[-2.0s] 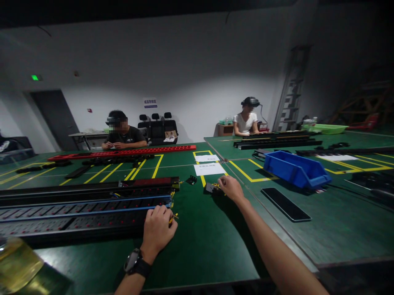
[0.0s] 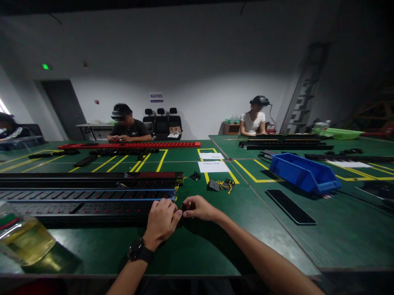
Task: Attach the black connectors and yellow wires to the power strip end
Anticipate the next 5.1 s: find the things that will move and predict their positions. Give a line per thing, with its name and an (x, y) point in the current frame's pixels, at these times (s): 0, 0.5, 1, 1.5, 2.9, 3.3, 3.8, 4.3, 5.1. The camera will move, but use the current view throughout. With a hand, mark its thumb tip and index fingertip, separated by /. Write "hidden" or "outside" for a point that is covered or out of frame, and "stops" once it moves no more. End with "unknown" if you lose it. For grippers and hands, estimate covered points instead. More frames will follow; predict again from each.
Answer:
right hand: (182, 217)/(183, 211) (183, 208)/(184, 210) (182, 211)/(182, 210) (183, 211)/(184, 211) (187, 207)/(185, 207) (219, 185)/(217, 184) (223, 189)/(221, 190) (218, 187)/(215, 186) (212, 192)/(209, 193)

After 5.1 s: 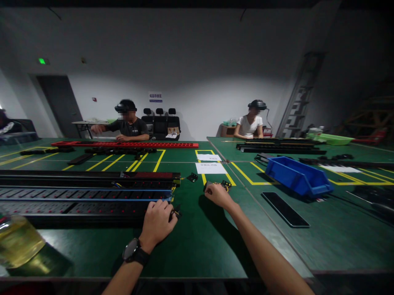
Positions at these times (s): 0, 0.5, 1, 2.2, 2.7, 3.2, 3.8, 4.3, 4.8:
right hand: (208, 193)/(206, 195) (207, 193)/(206, 192) (206, 191)/(202, 192) (214, 179)/(212, 185) (222, 187)/(223, 190) (219, 178)/(218, 181) (216, 178)/(213, 179) (220, 184)/(219, 187) unknown

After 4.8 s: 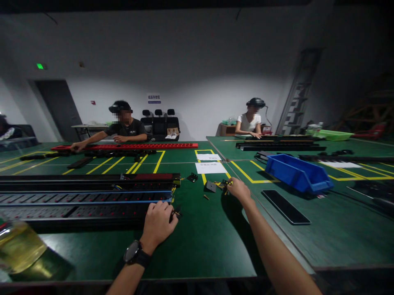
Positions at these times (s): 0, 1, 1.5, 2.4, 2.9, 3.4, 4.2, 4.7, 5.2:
short yellow wire: hidden (205, 194) (197, 197) (193, 202) (189, 203) (190, 199) (186, 188) (191, 190) (177, 191)
left hand: (173, 213)/(172, 215) (173, 213)/(172, 215) (173, 213)/(172, 215) (173, 213)/(172, 215) (173, 213)/(172, 215) (173, 214)/(172, 215) (186, 203)/(185, 200) (184, 199)/(185, 199) (176, 196)/(177, 197)

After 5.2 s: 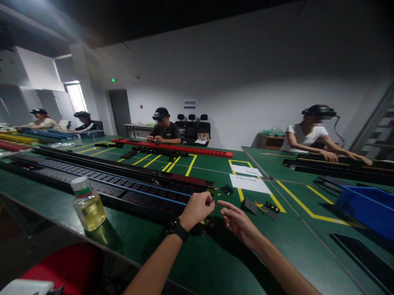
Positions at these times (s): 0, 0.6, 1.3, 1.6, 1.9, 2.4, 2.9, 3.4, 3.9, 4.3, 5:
short yellow wire: (215, 199) (206, 204) (209, 202) stops
square black end cap: (250, 206) (250, 206) (250, 206) (250, 206) (250, 206) (250, 206) (250, 206) (245, 203) (216, 208) stops
left hand: (212, 203)/(213, 205) (203, 200)/(203, 202) (206, 205)/(209, 204) (205, 204)/(208, 205) (204, 203)/(208, 203) (206, 204)/(209, 206) stops
right hand: (222, 210)/(220, 202) (223, 209)/(222, 207) (220, 210)/(220, 209) (225, 206)/(224, 205) (255, 197)/(253, 195) (270, 202)/(265, 198) (256, 200)/(258, 197) (240, 207)/(240, 197) (216, 217)/(211, 203) (218, 216)/(213, 193) (219, 212)/(214, 192)

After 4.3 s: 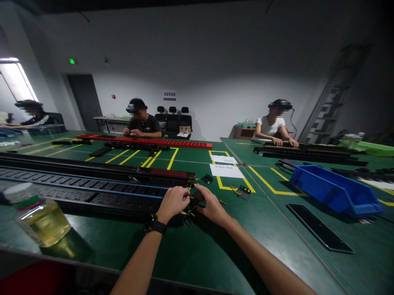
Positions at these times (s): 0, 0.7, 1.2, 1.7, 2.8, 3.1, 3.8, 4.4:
square black end cap: (198, 198) (195, 200) (195, 202) (207, 200) (195, 203) stops
right hand: (199, 206)/(193, 185) (199, 202)/(194, 184) (205, 200)/(199, 192) (213, 195)/(209, 193) (200, 204)/(193, 199) (199, 203)/(192, 197) (196, 203)/(188, 195) (195, 200)/(190, 197)

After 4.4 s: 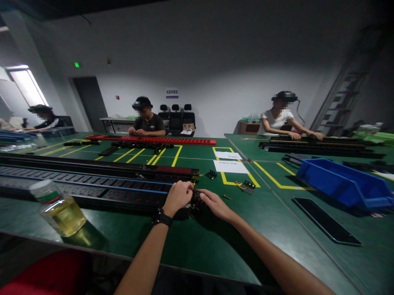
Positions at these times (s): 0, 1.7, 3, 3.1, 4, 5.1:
small screw: (226, 197) hidden hidden hidden hidden (216, 192)
right hand: (199, 194)/(194, 192) (210, 184)/(206, 189) (222, 194)/(219, 192) (220, 194)/(216, 192) (216, 193)/(216, 194) (217, 196)/(212, 191)

